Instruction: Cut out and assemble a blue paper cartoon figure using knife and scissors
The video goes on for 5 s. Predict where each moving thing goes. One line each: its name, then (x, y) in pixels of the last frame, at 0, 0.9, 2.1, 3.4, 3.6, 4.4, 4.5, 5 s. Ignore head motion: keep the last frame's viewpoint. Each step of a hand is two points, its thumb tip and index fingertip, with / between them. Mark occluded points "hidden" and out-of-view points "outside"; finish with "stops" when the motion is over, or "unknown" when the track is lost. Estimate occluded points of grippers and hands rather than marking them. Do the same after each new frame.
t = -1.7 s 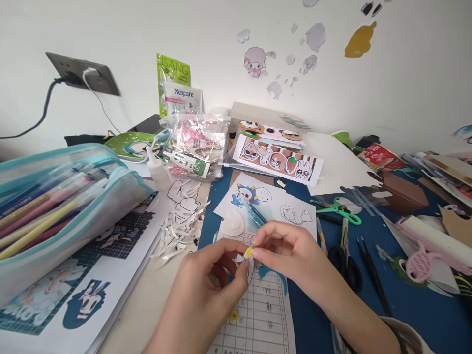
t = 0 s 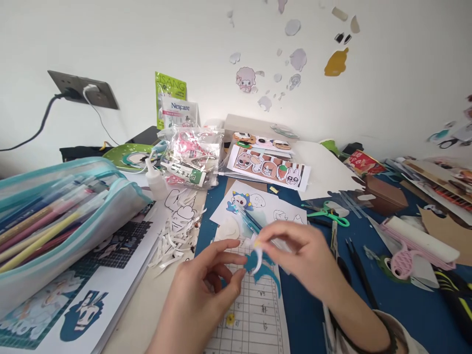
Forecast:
small yellow paper piece: hidden (274, 207) (300, 209) (305, 203) (304, 202) (292, 207) (282, 199) (270, 213)
white paper template with curved tail: (257, 260) (279, 214) (301, 216) (301, 216) (301, 216) hidden hidden hidden
blue paper cutout with curved tail: (252, 263) (252, 263) (252, 263) (252, 263) (262, 257) (190, 272) (231, 241) (249, 228)
left hand: (239, 266)/(241, 246) (231, 264)/(230, 248) (226, 265)/(224, 249) (246, 264)/(251, 253) (245, 263)/(251, 259) (203, 243)/(197, 230) (232, 236)/(227, 222) (250, 236)/(251, 227)
right hand: (263, 237)/(262, 242) (279, 206)/(272, 207) (301, 209)/(300, 210) (307, 205)/(306, 207) (305, 205)/(304, 206) (291, 203)/(287, 201) (281, 198)/(276, 197) (269, 214)/(268, 212)

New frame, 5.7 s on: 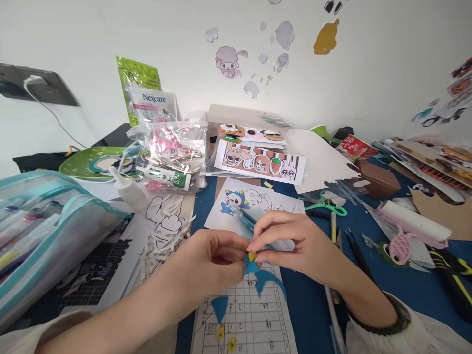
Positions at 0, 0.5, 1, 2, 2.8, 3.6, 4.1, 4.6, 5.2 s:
small yellow paper piece: (251, 256) (250, 255) (251, 258) (247, 239) (250, 253) (255, 260) (253, 257) stops
blue paper cutout with curved tail: (251, 266) (251, 267) (251, 270) (251, 258) (251, 266) (251, 264) (252, 255) stops
left hand: (249, 274)/(266, 267) (256, 267)/(262, 262) (255, 269)/(254, 254) (258, 251)/(256, 243) (257, 254)/(254, 244) (258, 267)/(259, 251) (262, 263)/(256, 247) (268, 272)/(257, 248) (262, 262)/(255, 249)
right hand: (254, 256)/(246, 256) (253, 256)/(245, 252) (253, 260)/(243, 260) (257, 241)/(245, 250) (252, 256)/(243, 253) (254, 261)/(245, 258) (255, 249)/(251, 256) stops

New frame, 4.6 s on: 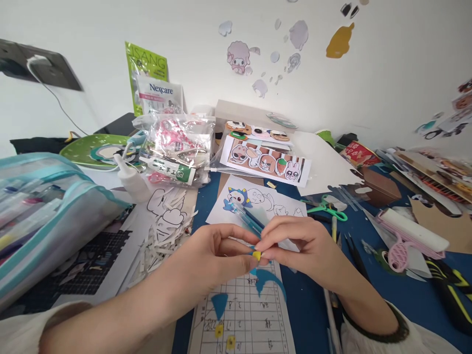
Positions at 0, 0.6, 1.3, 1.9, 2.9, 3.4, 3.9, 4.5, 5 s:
blue paper cutout with curved tail: (254, 253) (254, 252) (253, 256) (252, 264) (254, 258) (252, 258) (254, 263) (262, 257) (262, 257)
left hand: (274, 271)/(261, 247) (268, 261)/(260, 247) (264, 256)/(259, 243) (265, 260)/(260, 247) (265, 269)/(261, 254) (266, 267)/(260, 251) (270, 258)/(259, 244) (271, 260)/(259, 256) (261, 255)/(254, 258)
right hand: (260, 248)/(253, 256) (261, 248)/(254, 256) (257, 259)/(248, 254) (257, 251)/(250, 253) (256, 260)/(255, 263) (257, 253)/(253, 256) (258, 249)/(256, 251) (256, 246)/(270, 251) (254, 246)/(265, 250)

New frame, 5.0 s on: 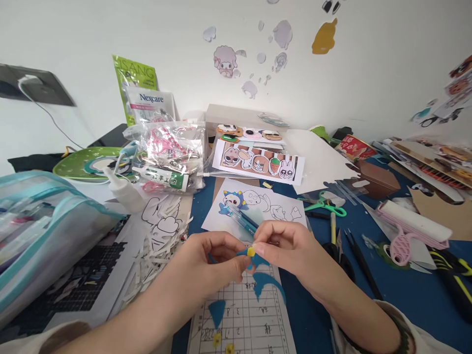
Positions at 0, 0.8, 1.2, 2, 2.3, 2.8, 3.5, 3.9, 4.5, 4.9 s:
small yellow paper piece: (251, 252) (252, 256) (252, 257) (252, 259) (253, 257) (257, 264) stops
blue paper cutout with curved tail: (256, 261) (253, 266) (252, 267) (251, 269) (250, 271) (253, 278) (253, 278) (252, 278) (251, 275) (253, 273)
left hand: (255, 259)/(249, 262) (255, 257)/(251, 266) (254, 260)/(250, 266) (258, 259)/(252, 269) (265, 271)/(254, 269) (266, 269)/(260, 278) (265, 273)/(260, 275) (262, 269)/(258, 279) (257, 266)/(256, 277) (257, 265)/(257, 274)
right hand: (246, 251)/(259, 253) (246, 255)/(258, 257) (245, 255)/(259, 256) (245, 257)/(256, 259) (255, 256)/(244, 247) (256, 272)/(251, 256) (257, 274)/(256, 261) (262, 253)/(258, 257) (248, 252)/(259, 268) (251, 249)/(266, 272)

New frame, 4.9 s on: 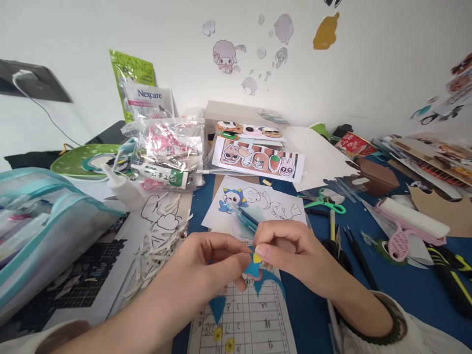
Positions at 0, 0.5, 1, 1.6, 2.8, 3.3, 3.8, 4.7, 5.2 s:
small yellow paper piece: (257, 258) (256, 260) (245, 249) (246, 251) (246, 253) (258, 258) (255, 255) (256, 258) (261, 250)
white paper template with curved tail: hidden hidden hidden (298, 209) (298, 207) (256, 244) (257, 239) hidden hidden
blue paper cutout with curved tail: (253, 269) (254, 271) (253, 256) (255, 256) (255, 257) (256, 270) (254, 265) (255, 270) (256, 261)
left hand: (258, 261)/(257, 270) (262, 268)/(257, 275) (252, 252)/(244, 259) (253, 253)/(245, 263) (255, 255)/(247, 267) (260, 257)/(258, 265) (259, 255)/(259, 264) (261, 260)/(257, 272) (258, 258)/(255, 270)
right hand: (251, 245)/(266, 268) (249, 248)/(264, 268) (282, 193)/(289, 220) (300, 194)/(301, 202) (303, 202)/(307, 208) (262, 236)/(269, 246) (261, 246)/(268, 251) (255, 263)/(249, 261) (258, 252)/(253, 250)

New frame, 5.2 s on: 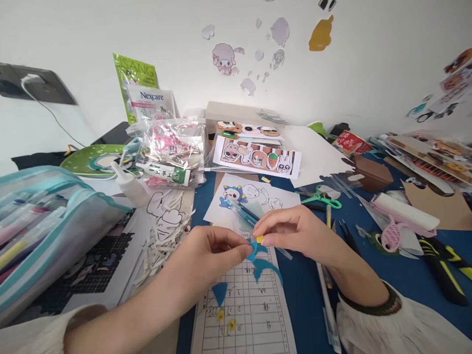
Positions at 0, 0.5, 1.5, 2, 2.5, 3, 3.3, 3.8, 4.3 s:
small yellow paper piece: (260, 239) (274, 204) (263, 302) (262, 298) (262, 299) (260, 297) (254, 254) (235, 212) (238, 220)
white paper template with curved tail: hidden hidden (250, 317) (250, 317) (250, 317) (250, 317) (246, 264) (228, 211) (229, 216)
left hand: (257, 245)/(254, 258) (260, 257)/(257, 267) (218, 254)/(218, 249) (219, 265)/(224, 260) unknown
right hand: (257, 240)/(252, 239) (273, 204)/(270, 204) (263, 302)/(256, 302) (263, 306)/(252, 300) (263, 306)/(254, 304) (263, 305)/(252, 300) (254, 256)/(244, 250) (233, 214)/(229, 212) (238, 221)/(231, 218)

